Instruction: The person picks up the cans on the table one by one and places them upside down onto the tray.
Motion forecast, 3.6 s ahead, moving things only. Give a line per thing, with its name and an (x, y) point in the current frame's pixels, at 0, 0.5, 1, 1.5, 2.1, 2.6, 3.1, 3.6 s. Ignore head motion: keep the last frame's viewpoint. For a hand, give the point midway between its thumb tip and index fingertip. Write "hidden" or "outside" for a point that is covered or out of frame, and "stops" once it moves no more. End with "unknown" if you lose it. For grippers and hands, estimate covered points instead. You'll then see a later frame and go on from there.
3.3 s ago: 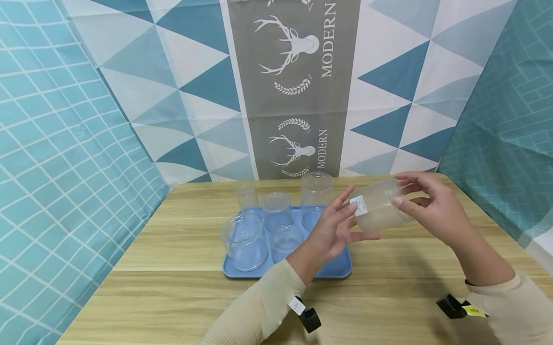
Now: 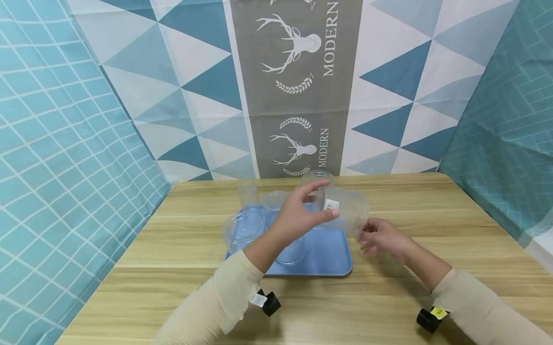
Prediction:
clear plastic jar with white label: (342, 209) (335, 212) (333, 220) (331, 230) (329, 238) stops
left hand: (331, 197) (333, 206) (335, 216) (337, 227) (337, 234) (337, 238) (340, 242) (335, 239)
right hand: (355, 237) (346, 244) (342, 249) stops

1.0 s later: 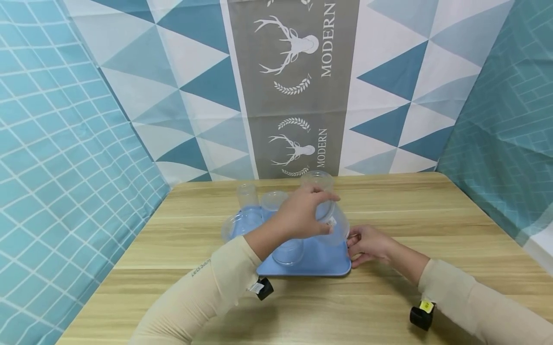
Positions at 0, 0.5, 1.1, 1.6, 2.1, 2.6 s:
clear plastic jar with white label: (331, 220) (329, 230) (327, 239) stops
left hand: (333, 216) (335, 227) (335, 234) (335, 238) (338, 242) (333, 239)

